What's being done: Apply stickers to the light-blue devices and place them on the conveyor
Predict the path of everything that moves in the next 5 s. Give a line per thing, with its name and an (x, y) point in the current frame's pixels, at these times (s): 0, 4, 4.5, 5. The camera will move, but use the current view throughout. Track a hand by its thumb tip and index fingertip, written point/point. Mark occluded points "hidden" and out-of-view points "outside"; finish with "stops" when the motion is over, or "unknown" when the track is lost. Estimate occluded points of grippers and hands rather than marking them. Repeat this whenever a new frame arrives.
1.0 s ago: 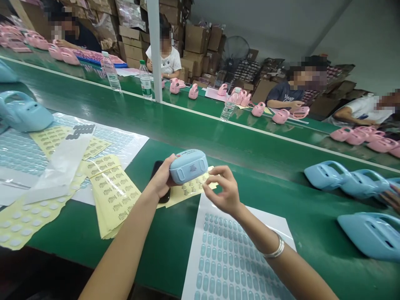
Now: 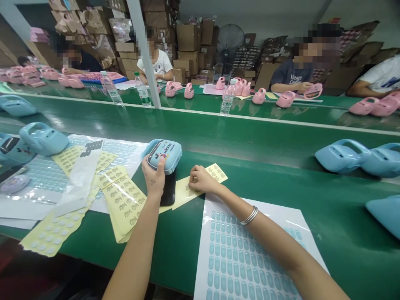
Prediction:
light-blue Mickey speaker: (165, 156) (176, 129) stops
light-blue Mickey speaker: (342, 157) (231, 165) (169, 159) (154, 157)
left hand: (161, 158)/(150, 154) (231, 192)/(213, 156) (162, 168)/(165, 151) (132, 159)/(157, 148)
right hand: (190, 184)/(191, 185) (247, 148)/(244, 133) (195, 153)/(191, 156) (190, 190)/(190, 193)

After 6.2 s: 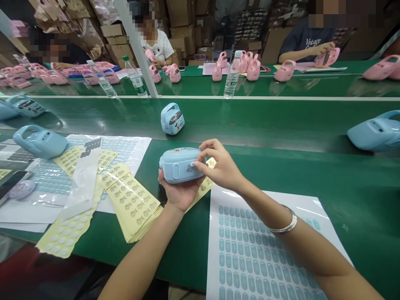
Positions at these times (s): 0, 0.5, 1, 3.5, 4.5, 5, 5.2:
light-blue Mickey speaker: (182, 165) (161, 160) (165, 161) hidden hidden hidden hidden
printed label sticker: (192, 166) (167, 159) (173, 159) hidden hidden hidden hidden
light-blue oval sticker: hidden hidden hidden (274, 235) (254, 224) (248, 225) (239, 211)
left hand: (162, 165)/(185, 153) (140, 162)/(163, 145) (141, 160)/(166, 143) unknown
right hand: (195, 162)/(198, 165) (195, 182)/(196, 183) (199, 188)/(197, 187) (275, 247)/(282, 245) (255, 223)/(259, 230) (262, 234)/(252, 229) (256, 229)/(241, 217)

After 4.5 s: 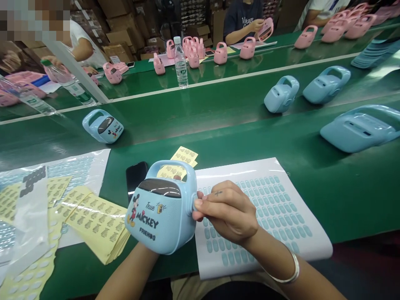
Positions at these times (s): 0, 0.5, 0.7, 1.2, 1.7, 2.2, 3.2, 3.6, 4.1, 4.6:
light-blue Mickey speaker: hidden hidden hidden (180, 182) (194, 181) (192, 181) (188, 181) (185, 186) (193, 106) (194, 112)
light-blue Mickey speaker: (281, 95) (281, 95) (281, 95) (281, 95) (281, 95) (281, 95) (281, 95) (281, 95) (281, 95) (254, 94)
light-blue oval sticker: (195, 203) (186, 207) (179, 197) hidden hidden hidden hidden hidden hidden hidden
light-blue oval sticker: hidden hidden hidden (238, 171) (188, 194) (190, 188) (194, 189) hidden hidden hidden
right hand: (198, 202)/(197, 207) (195, 210)/(191, 209) (193, 208)/(182, 202) (234, 177)/(229, 159) (190, 201)/(195, 203) (186, 194)/(197, 198) (179, 215)/(178, 153) (182, 162)/(172, 148) (182, 94)/(185, 92) (251, 90)/(257, 83)

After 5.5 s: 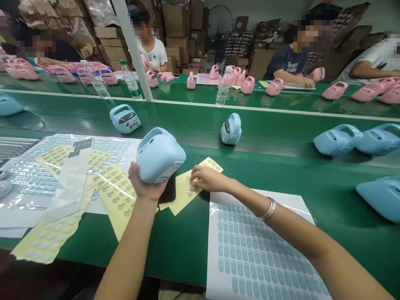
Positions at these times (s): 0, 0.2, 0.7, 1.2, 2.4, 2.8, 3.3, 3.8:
light-blue Mickey speaker: (160, 156) (169, 157) (167, 157) (162, 154) (159, 152) (159, 154) (165, 157) (202, 186)
printed label sticker: hidden hidden hidden (183, 166) (166, 156) hidden hidden hidden
left hand: (135, 159)/(151, 149) (145, 159)/(160, 151) (148, 159)/(159, 152) (150, 164)/(163, 155) (145, 161)/(160, 151) (139, 160)/(157, 151) (145, 161)/(166, 151) (179, 174)/(198, 166)
right hand: (191, 183)/(191, 183) (192, 193)/(192, 193) (194, 198)/(195, 195) (187, 166)/(187, 168) (192, 160)/(196, 164) (189, 177)/(189, 178) (184, 170)/(184, 166) (207, 163)/(202, 165)

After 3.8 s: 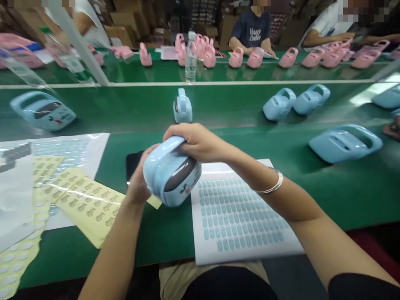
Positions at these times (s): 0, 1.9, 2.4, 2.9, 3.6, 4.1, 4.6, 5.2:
light-blue Mickey speaker: (172, 172) hidden (201, 199) (201, 196) (199, 153) (186, 167) (185, 170) (182, 168)
light-blue oval sticker: hidden (227, 198) (225, 192) (226, 187) hidden hidden hidden hidden
light-blue oval sticker: hidden hidden hidden hidden hidden (215, 155) (195, 167) (192, 165)
right hand: (172, 148)/(168, 150) (232, 201)/(233, 210) (230, 194)/(229, 201) (234, 191)/(226, 191) (233, 153)/(200, 139) (221, 157)/(208, 147) (191, 175)/(198, 176) (188, 176)/(193, 176)

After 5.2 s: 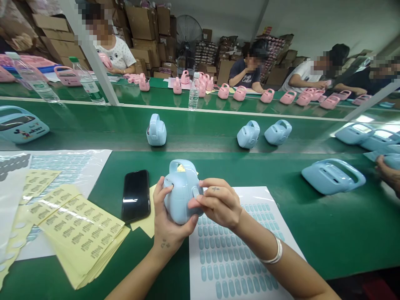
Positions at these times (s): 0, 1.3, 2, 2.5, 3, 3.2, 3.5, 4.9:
light-blue Mickey speaker: (183, 193) (191, 136) (203, 131) stops
light-blue Mickey speaker: (248, 135) (248, 135) (249, 134) (229, 212) (195, 190) (197, 194) (195, 202) (210, 214)
light-blue oval sticker: hidden hidden hidden hidden hidden hidden (275, 261) (229, 211)
left hand: (195, 214)/(172, 189) (166, 180)/(165, 176) (182, 187)/(174, 178) unknown
right hand: (191, 203)/(196, 203) (187, 126)/(188, 127) (242, 127)/(243, 124) (220, 183)/(217, 180) (276, 286)/(272, 270) (273, 287)/(269, 274) (279, 262)/(274, 261) (232, 215)/(238, 224)

